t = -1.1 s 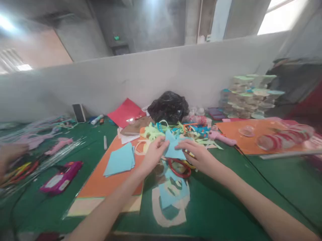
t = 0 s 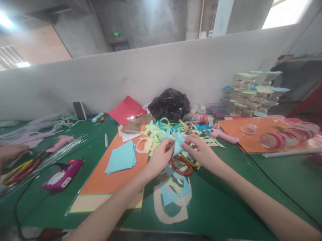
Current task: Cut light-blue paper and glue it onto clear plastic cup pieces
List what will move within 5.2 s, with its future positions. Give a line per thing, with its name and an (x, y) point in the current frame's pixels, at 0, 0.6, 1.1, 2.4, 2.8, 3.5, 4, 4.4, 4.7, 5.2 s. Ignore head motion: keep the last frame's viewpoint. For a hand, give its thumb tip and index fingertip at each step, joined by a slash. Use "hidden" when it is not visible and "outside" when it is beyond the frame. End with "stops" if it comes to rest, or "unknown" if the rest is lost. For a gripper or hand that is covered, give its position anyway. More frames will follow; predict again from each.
folded light-blue paper: (179, 144) (179, 144) (180, 144) (182, 141) (182, 141) (182, 142) (181, 141) (181, 139) (183, 137) (186, 137)
left hand: (176, 146)/(178, 146) (176, 144)/(177, 148) (179, 148)/(180, 150) (179, 146)/(173, 154) (178, 145)/(172, 154) (177, 146)/(175, 153) (177, 146)/(174, 153) (177, 144)/(172, 152) (177, 146)/(179, 146) (181, 148)/(181, 145)
right hand: (183, 144)/(186, 150) (182, 146)/(184, 143) (182, 144)/(184, 145) (180, 146)/(185, 149) (179, 150)/(181, 153) (179, 150)/(181, 152) (180, 148)/(188, 153) (181, 146)/(194, 156) (183, 141)/(193, 150) (181, 146)/(189, 151)

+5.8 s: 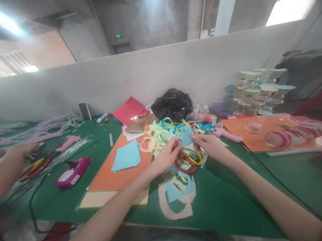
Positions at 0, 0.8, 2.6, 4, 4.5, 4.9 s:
folded light-blue paper: (187, 137) (173, 133) (158, 124) (161, 126) stops
scissors with red and yellow handles: (187, 157) (180, 155) hidden (191, 151) stops
left hand: (183, 146)/(183, 143) (172, 137)/(167, 142) (160, 130)/(158, 134) (163, 131)/(161, 135) stops
right hand: (190, 137)/(197, 151) (179, 155)/(184, 151) unknown

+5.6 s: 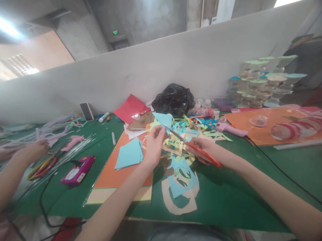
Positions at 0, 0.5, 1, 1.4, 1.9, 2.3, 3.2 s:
folded light-blue paper: (164, 120) (165, 121) (166, 122) (167, 121) (167, 122) (169, 123) (172, 126)
left hand: (165, 128)/(164, 129) (165, 128)/(165, 131) (167, 128)/(166, 132) (169, 129)/(167, 133) (171, 130)/(169, 135) (172, 130)/(170, 136) (172, 131)/(170, 138)

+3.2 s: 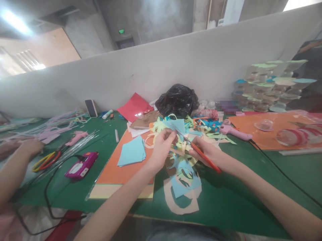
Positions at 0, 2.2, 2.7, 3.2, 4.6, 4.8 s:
folded light-blue paper: (177, 126) (181, 131) (181, 132) (173, 128) (190, 137) (190, 136)
scissors with red and yellow handles: (196, 147) (201, 138) (201, 136) hidden (197, 148) (197, 148)
left hand: (177, 131)/(174, 138) (178, 137)/(178, 131) (183, 141)/(176, 131) (173, 132)/(174, 130) (192, 143)/(186, 129) (192, 143)/(187, 131)
right hand: (186, 151)/(196, 150) (196, 135)/(201, 146) (197, 134)/(200, 143) unknown

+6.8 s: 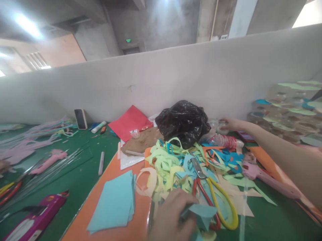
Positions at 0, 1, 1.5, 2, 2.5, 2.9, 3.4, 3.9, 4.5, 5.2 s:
folded light-blue paper: (202, 214) (191, 200) (189, 207) (191, 219) (192, 222) (194, 221) (192, 211) (189, 206) (185, 199) (192, 202)
clear plastic cup piece: (217, 126) (219, 162) (221, 219) (210, 222) (211, 225) (213, 223) (210, 214) (203, 203) (195, 195) (206, 204)
pink hot glue gun: (254, 172) (254, 172) (254, 172) (254, 172) (254, 169) (253, 166) (257, 166) (284, 167) (282, 202) (270, 213)
left hand: (187, 215)/(198, 211) (177, 203)/(187, 197) (206, 234)/(195, 187) outside/(205, 207) outside/(208, 219) outside/(205, 213) (212, 233)/(200, 200) (204, 218)/(198, 192) (198, 205)/(191, 185) (206, 217)/(196, 189)

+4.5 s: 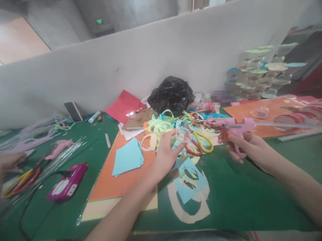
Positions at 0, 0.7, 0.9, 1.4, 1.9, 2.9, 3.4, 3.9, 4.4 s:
folded light-blue paper: (176, 142) (181, 142) (181, 142) (181, 142) (177, 139) (180, 132) stops
clear plastic cup piece: (183, 138) (190, 140) (190, 140) (190, 140) (184, 133) stops
pink hot glue gun: (234, 127) (227, 133) (227, 133) (228, 133) (229, 133) (229, 133) (229, 134) (229, 139) (228, 139)
left hand: (185, 142)/(179, 133) (190, 147)/(183, 135) (189, 147)/(183, 137) (190, 147)/(185, 138) (184, 140)/(178, 134) stops
right hand: (225, 134)/(230, 148) (221, 141)/(230, 161) (221, 142)/(229, 161) unknown

